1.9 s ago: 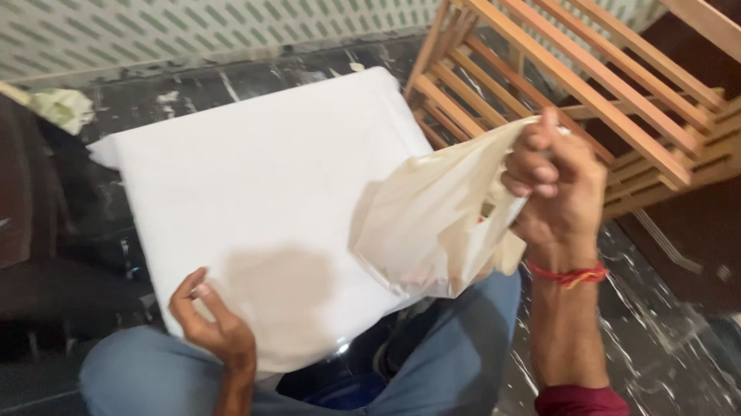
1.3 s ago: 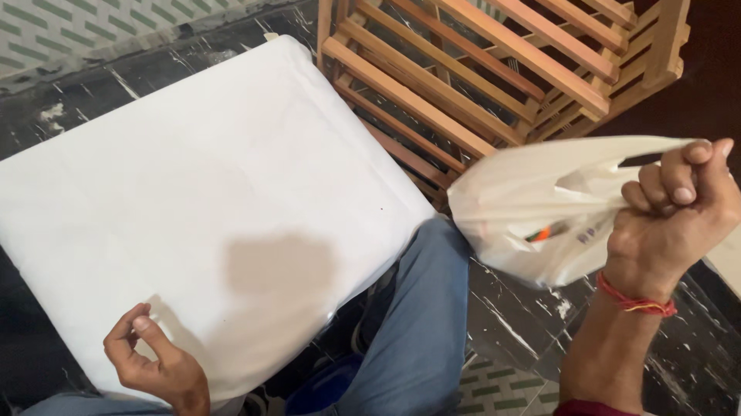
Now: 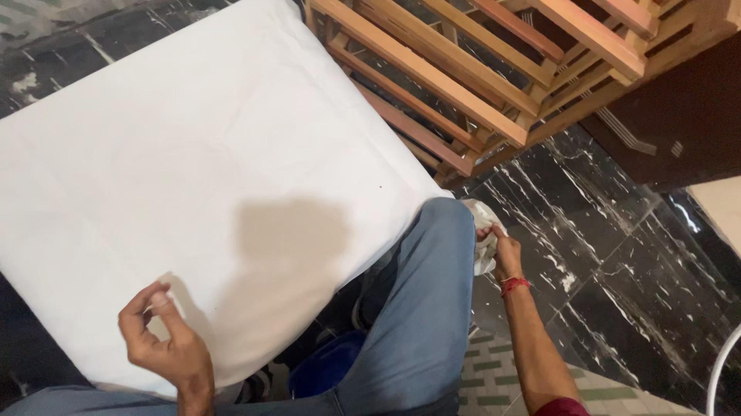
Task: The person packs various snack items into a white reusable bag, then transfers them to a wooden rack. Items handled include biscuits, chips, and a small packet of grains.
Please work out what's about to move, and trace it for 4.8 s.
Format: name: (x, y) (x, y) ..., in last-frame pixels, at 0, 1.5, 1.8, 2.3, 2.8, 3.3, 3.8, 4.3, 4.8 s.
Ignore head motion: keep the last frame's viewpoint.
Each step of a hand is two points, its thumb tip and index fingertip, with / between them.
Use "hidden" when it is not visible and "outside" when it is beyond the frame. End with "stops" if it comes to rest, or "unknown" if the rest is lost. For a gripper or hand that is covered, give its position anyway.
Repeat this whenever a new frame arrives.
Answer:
white plastic carry bag: (484, 235) (489, 254) stops
left hand: (161, 296)/(161, 289) (204, 300)/(131, 257) (205, 300)/(126, 256) (207, 302)/(127, 260) (206, 303)/(124, 259) (204, 304)/(124, 259) stops
right hand: (495, 227)/(485, 233) (360, 189)/(394, 149) (359, 188)/(392, 147) (362, 182)/(394, 145) (362, 181)/(397, 145) (363, 180)/(397, 145) (367, 176)/(406, 141) (367, 180)/(412, 161) (370, 176)/(411, 155)

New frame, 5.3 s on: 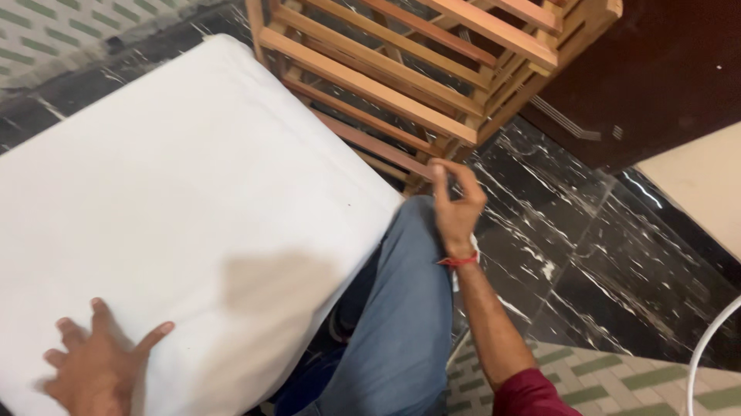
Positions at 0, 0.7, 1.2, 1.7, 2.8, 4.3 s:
white plastic carry bag: (474, 250) (474, 250) (469, 246) (468, 245) (462, 252) (460, 256)
left hand: (177, 330)/(92, 308) (163, 330)/(81, 305) (141, 324)/(84, 301) (153, 335)/(79, 307) (155, 336)/(71, 307) (157, 329)/(79, 302)
right hand: (439, 173)/(439, 167) (432, 264)/(433, 254) (436, 248)/(445, 243) (441, 226)/(443, 231) (418, 251)/(416, 248) (442, 262)/(438, 258)

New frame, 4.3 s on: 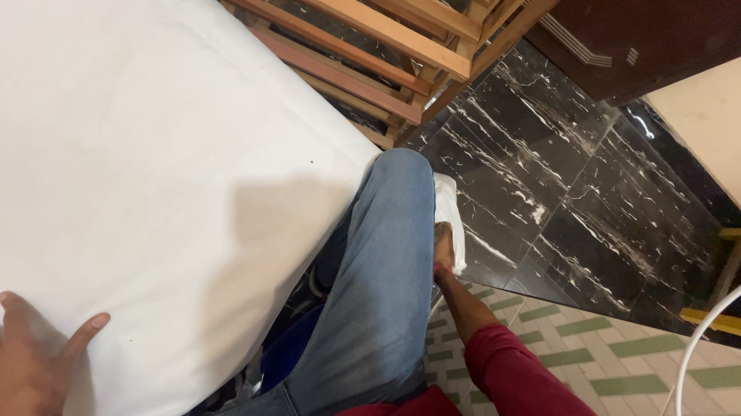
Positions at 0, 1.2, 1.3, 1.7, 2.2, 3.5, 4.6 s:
white plastic carry bag: (449, 220) (445, 209) (446, 210) (446, 212) (449, 213) (483, 176) outside
left hand: (107, 324)/outside (110, 331)/outside (113, 331)/outside (113, 328)/outside (113, 333)/(5, 315) (119, 324)/(14, 308) (114, 326)/(3, 310)
right hand: (430, 225)/(426, 220) (387, 250)/(381, 255) (389, 249)/(385, 255) (400, 255)/(399, 262) (451, 210)/(446, 215) outside outside

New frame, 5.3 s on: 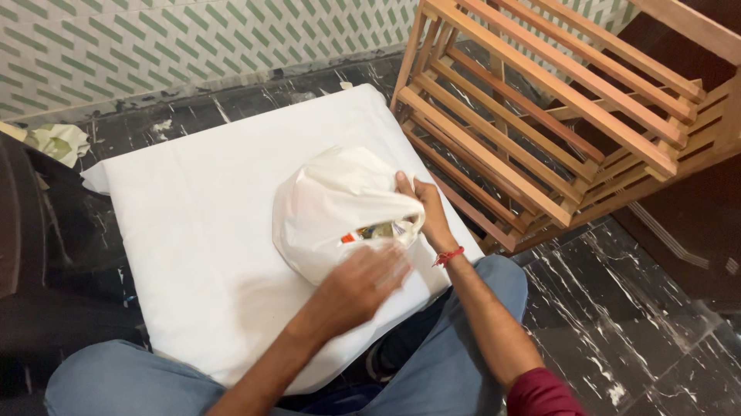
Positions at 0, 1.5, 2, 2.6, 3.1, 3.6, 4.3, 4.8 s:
white plastic carry bag: (345, 211) (336, 225) (334, 224) (344, 217) (341, 238) (332, 246) (331, 251) (329, 245)
knotted clear bag of potatoes: hidden hidden hidden (345, 187) (372, 219) (387, 199) (393, 193) (435, 181)
left hand: (400, 289)/(408, 267) (306, 256)/(319, 229) (334, 260)/(315, 217) (344, 242)/(332, 199) (367, 245)/(360, 207) (350, 219)/(366, 196) (353, 183)/(379, 155) (402, 129)/(429, 93)
right hand: (401, 177)/(397, 203) (385, 268)/(374, 213) (365, 226)/(371, 197) (343, 200)/(361, 168) (386, 226)/(383, 209) (388, 220)/(372, 170) (418, 174)/(387, 160) (435, 176)/(403, 156)

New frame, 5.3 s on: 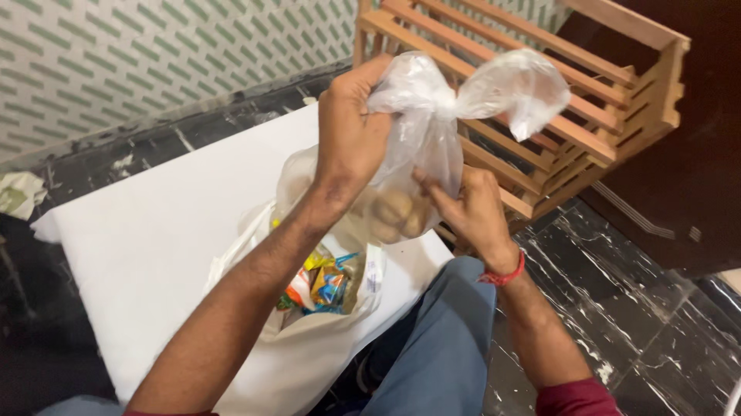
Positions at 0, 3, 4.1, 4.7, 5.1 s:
white plastic carry bag: (301, 272) (301, 272) (300, 263) (296, 250) (296, 250)
knotted clear bag of potatoes: (405, 168) (603, 93) (607, 99) stops
yellow noodle packet: (315, 259) (315, 259) (315, 259) (316, 229) (373, 199)
left hand: (391, 96)/(410, 83) (526, 133)/(535, 92) (316, 256)/(287, 222) (330, 228)/(315, 215) (356, 202)/(344, 184)
right hand: (424, 182)/(428, 173) (644, 72)/(651, 66) (331, 233)/(326, 212) (330, 243)/(325, 211) (385, 204)/(379, 193)

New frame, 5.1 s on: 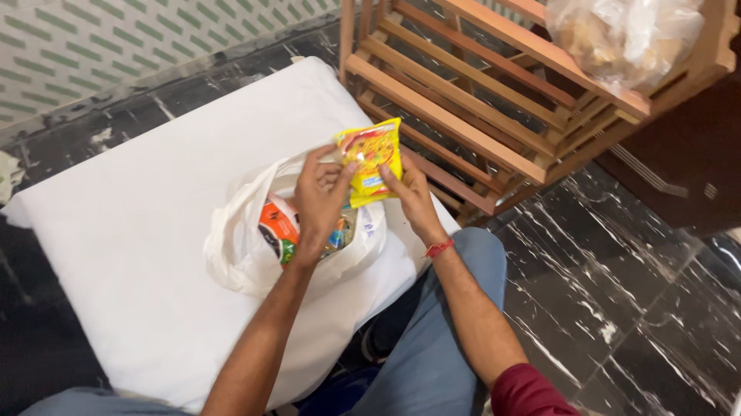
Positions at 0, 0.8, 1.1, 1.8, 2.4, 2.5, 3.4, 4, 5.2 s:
yellow noodle packet: (372, 162) (524, 140) (532, 139) (542, 139) (549, 138) (552, 137) (528, 152) stops
gold and blue snack packet: (340, 231) (340, 231) (340, 231) (340, 231) (340, 231) (340, 231) (332, 232) (345, 220) (440, 127)
left hand: (353, 167)/(338, 148) (486, 152)/(494, 135) (494, 150)/(501, 134) (500, 166)/(513, 142) (502, 170)/(514, 139) (496, 176)/(503, 147) (317, 267)/(293, 211) (317, 257)/(299, 201) (325, 258)/(312, 209)
right hand: (382, 168)/(376, 157) (524, 152)/(543, 147) (530, 155)/(538, 148) (512, 181)/(535, 155) (505, 181)/(528, 154) (500, 171)/(519, 149) (329, 253)/(307, 216) (346, 240)/(334, 208) (452, 137)/(442, 134)

